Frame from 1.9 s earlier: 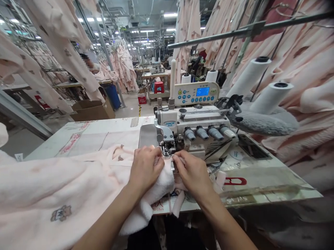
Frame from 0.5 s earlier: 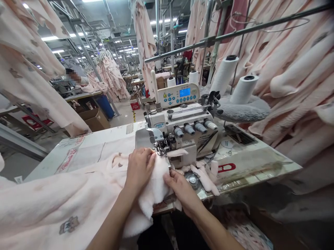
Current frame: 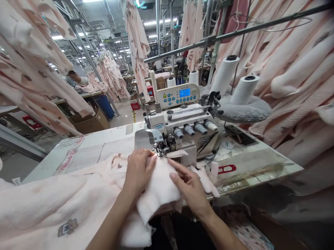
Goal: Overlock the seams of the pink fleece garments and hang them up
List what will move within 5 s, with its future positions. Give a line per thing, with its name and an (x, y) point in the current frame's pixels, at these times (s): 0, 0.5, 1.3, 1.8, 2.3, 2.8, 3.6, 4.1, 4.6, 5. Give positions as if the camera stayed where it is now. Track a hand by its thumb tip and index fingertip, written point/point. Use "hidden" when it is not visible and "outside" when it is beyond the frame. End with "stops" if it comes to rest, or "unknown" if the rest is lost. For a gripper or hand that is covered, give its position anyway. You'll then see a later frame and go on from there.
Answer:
pink fleece garment: (83, 205) (100, 188) (91, 203) (71, 210) (67, 208) (58, 212) outside outside stops
left hand: (154, 156)/(155, 158) (155, 154)/(154, 158) (160, 193)/(168, 188) (165, 193)/(170, 192) (146, 149)/(146, 148) (143, 134)/(139, 129) (167, 191)/(169, 185) unknown
right hand: (169, 174)/(165, 163) (172, 171)/(163, 159) (169, 192)/(169, 195) (181, 191)/(172, 186) (176, 178)/(171, 178) (170, 169)/(167, 167) (184, 177)/(177, 173) unknown

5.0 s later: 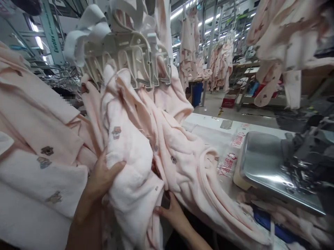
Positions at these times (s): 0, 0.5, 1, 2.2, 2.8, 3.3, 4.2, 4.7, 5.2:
pink fleece garment: (130, 167) (145, 143) (161, 157) (186, 152) (184, 149) (183, 148) (193, 149) (193, 152) (193, 147)
left hand: (125, 156)/(120, 142) (213, 181)/(239, 171) unknown
right hand: (156, 207)/(160, 188) (226, 219)/(220, 197) (278, 240)/(256, 224) outside/(326, 199) outside/(331, 196) (316, 205)/(299, 218) outside/(317, 190) (330, 229)/(316, 216) outside/(322, 223)

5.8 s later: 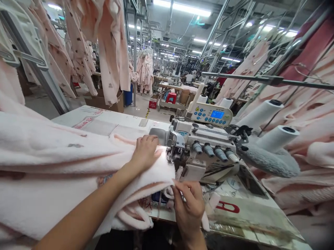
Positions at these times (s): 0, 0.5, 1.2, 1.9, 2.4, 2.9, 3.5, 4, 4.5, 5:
pink fleece garment: (73, 170) (72, 162) (49, 170) (2, 191) (2, 191) (2, 191) (2, 191) hidden hidden hidden
pink fleece garment: hidden hidden hidden hidden outside outside outside (21, 247) (53, 211) (63, 161)
left hand: (160, 149)/(160, 146) (159, 132)/(156, 126) (166, 190)/(159, 197) unknown
right hand: (176, 186)/(173, 181) (168, 182)/(164, 177) (186, 191)/(176, 187) unknown

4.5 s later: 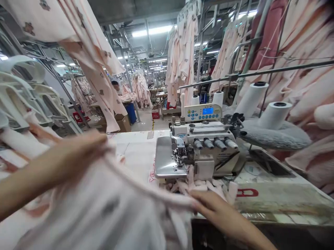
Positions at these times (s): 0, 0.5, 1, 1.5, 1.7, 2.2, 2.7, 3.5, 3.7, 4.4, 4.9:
pink fleece garment: (104, 208) (99, 179) (114, 178) (118, 178) (113, 178) (114, 175) (115, 178) (121, 176) (122, 174) (119, 179) (111, 179)
left hand: (108, 127)/(110, 130) (178, 172)/(177, 173) (174, 163)/(176, 165) (174, 161)/(175, 164) (174, 162)/(175, 164) (174, 160)/(173, 162) (172, 160)/(172, 164) (174, 155)/(173, 159) (175, 172)/(179, 165) (182, 196)/(189, 191) (181, 182)/(184, 182)
right hand: (189, 200)/(189, 209) (186, 171)/(182, 172) (187, 162)/(186, 168) (187, 161)/(186, 167) (188, 162)/(186, 166) (192, 175)/(189, 172) (183, 179)/(182, 189) (187, 177)/(182, 164) (187, 178)/(184, 166) (185, 191)/(186, 203) (194, 193)/(186, 191)

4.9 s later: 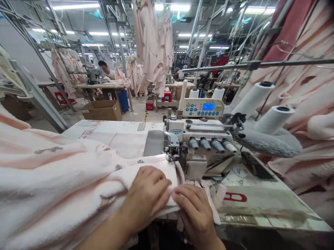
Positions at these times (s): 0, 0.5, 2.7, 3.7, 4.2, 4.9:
pink fleece garment: (78, 181) (85, 175) (84, 174) outside outside (48, 192)
left hand: (170, 185)/(173, 185) (165, 178)/(174, 170) (185, 181)/(185, 184) (124, 217)/(144, 196) (130, 208)/(140, 199) (137, 209)/(140, 212)
right hand: (182, 198)/(173, 196) (183, 197)/(173, 194) (198, 187)/(181, 176) (134, 213)/(126, 222) (142, 211)/(133, 216) (151, 209)/(156, 221)

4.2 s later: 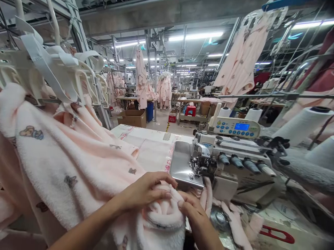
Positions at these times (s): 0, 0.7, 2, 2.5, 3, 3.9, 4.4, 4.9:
pink fleece garment: (94, 177) (113, 169) (90, 185) (90, 185) (90, 185) hidden hidden hidden
pink fleece garment: hidden hidden hidden outside (21, 212) (121, 174) (138, 172) (144, 168)
left hand: (170, 195)/(176, 191) (171, 200)/(172, 204) unknown
right hand: (177, 201)/(169, 204) (183, 204)/(187, 216) (210, 230)/(219, 205) unknown

